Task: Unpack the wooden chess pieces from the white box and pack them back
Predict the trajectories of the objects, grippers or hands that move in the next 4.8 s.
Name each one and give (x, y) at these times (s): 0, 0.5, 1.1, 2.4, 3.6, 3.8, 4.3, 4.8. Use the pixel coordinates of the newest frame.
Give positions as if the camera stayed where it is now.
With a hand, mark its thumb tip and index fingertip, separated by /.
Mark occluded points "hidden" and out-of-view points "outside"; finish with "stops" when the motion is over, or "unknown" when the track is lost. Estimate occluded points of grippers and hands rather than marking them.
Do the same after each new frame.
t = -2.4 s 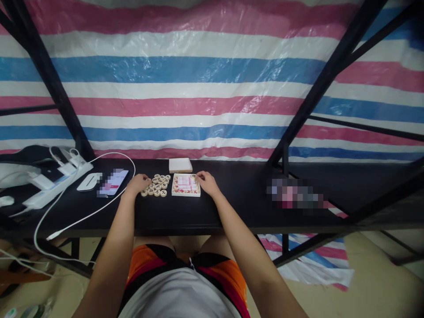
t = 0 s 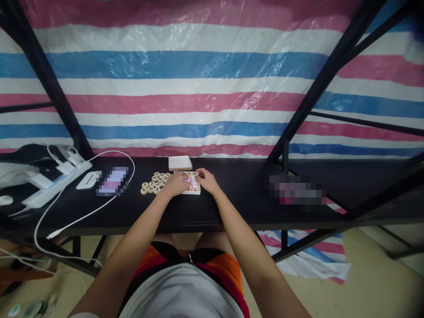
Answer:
round wooden chess piece: (151, 185) (151, 185) (151, 185) hidden (153, 183) (153, 182) (163, 179) hidden
left hand: (189, 183)/(189, 180) (178, 172)/(179, 171) (147, 193)/(149, 190) (178, 175)/(180, 170) (157, 183)/(156, 182) (157, 184)/(157, 182) (168, 178)/(167, 176) (177, 176)/(178, 174)

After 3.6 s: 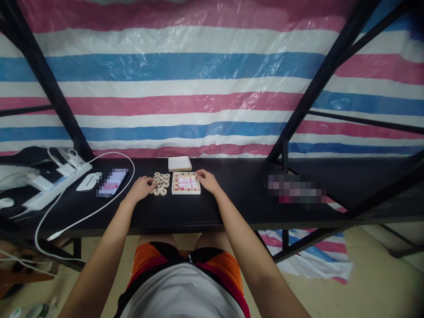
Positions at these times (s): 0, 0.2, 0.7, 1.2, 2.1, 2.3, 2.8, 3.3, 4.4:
round wooden chess piece: (144, 186) (144, 186) (144, 186) (144, 186) (146, 185) (147, 185) (148, 185) (174, 178) hidden
round wooden chess piece: (152, 184) (153, 183) (163, 179) hidden hidden hidden hidden hidden hidden
left hand: (157, 184)/(156, 183) (157, 185)/(157, 183) (168, 179)/(167, 177) (177, 177)/(177, 175) (153, 181)/(155, 181) (151, 186)/(153, 186) (149, 187)/(151, 183) (175, 180)/(175, 179) (157, 179)/(158, 177)

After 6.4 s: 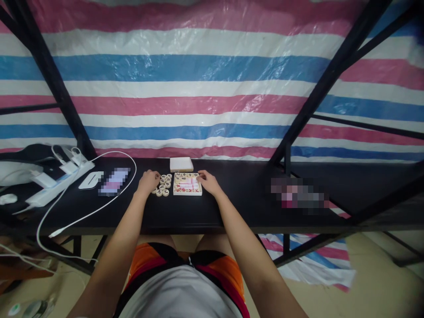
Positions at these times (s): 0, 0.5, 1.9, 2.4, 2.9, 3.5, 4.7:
round wooden chess piece: (158, 176) (171, 176) hidden hidden hidden hidden hidden
left hand: (159, 177)/(160, 177) (174, 177)/(174, 176) (174, 179)/(176, 180) stops
right hand: (198, 178)/(197, 173) (193, 177)/(190, 173) (186, 188)/(185, 184) (193, 176)/(195, 176) (193, 179)/(191, 179) (191, 181)/(188, 179) (198, 179)/(196, 174)

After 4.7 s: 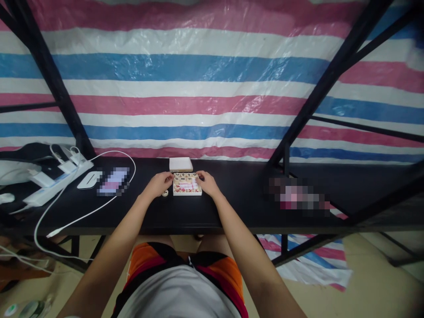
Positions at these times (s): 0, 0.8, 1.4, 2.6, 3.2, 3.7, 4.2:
left hand: (171, 180)/(174, 181) (152, 196)/(152, 194) (154, 193)/(153, 194) (165, 192)/(166, 191) (163, 195)/(163, 187) (167, 191)/(167, 189) (178, 186)/(181, 187)

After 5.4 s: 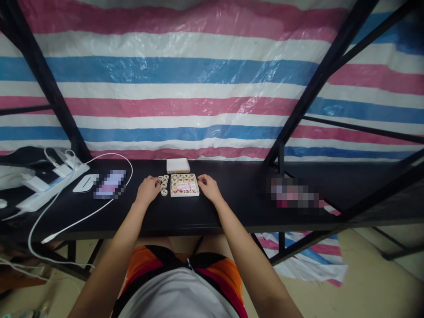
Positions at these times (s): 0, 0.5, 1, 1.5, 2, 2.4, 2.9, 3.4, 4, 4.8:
round wooden chess piece: (157, 188) (157, 188) (157, 188) (157, 188) (157, 188) (157, 188) (157, 188) (158, 187) (158, 185) (177, 187)
round wooden chess piece: (160, 183) (156, 182) (178, 184) hidden hidden hidden hidden hidden hidden hidden
left hand: (158, 184)/(160, 183) (155, 184)/(155, 185) (180, 187)/(181, 187) (179, 189)/(181, 190) (179, 191)/(183, 186) (180, 192)/(182, 187) (184, 193)/(186, 187) (174, 182)/(175, 179) (160, 188)/(160, 184) (179, 187)/(179, 185)
right hand: (200, 182)/(198, 180) (200, 182)/(198, 179) (200, 183)/(198, 179) (200, 182)/(197, 180) (193, 186)/(189, 186) (193, 186)/(191, 187) (192, 186)/(189, 185) (197, 182)/(194, 181) (201, 182)/(198, 180) (184, 190)/(179, 184)

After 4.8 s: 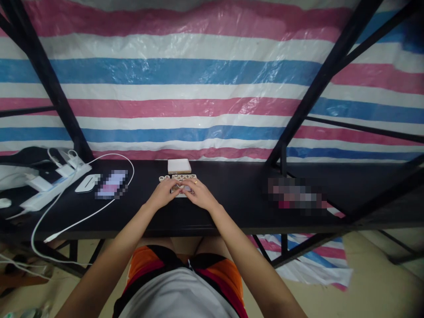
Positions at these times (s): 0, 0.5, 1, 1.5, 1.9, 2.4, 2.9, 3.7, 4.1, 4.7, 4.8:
round wooden chess piece: (162, 178) (162, 178) (160, 181) (158, 183) (179, 186) hidden hidden hidden hidden hidden hidden
round wooden chess piece: (165, 193) (165, 193) (165, 193) (165, 193) (165, 193) (165, 193) (165, 193) (165, 193) (167, 194) (176, 190) (177, 190)
left hand: (180, 188)/(180, 186) (162, 180)/(163, 175) (161, 181)/(162, 181) (157, 184)/(157, 182) (179, 188)/(179, 187) (183, 191)/(182, 194) (182, 193)/(183, 194) (162, 189)/(162, 191) (169, 198)/(166, 195) (176, 194)/(179, 191) (177, 194)/(179, 193)
right hand: (184, 190)/(180, 184) (192, 185)/(190, 182) (192, 185)/(189, 185) (196, 187)/(190, 188) (188, 189)/(183, 183) (196, 187)/(194, 184) (192, 188)/(190, 187) (204, 185)/(198, 182) stops

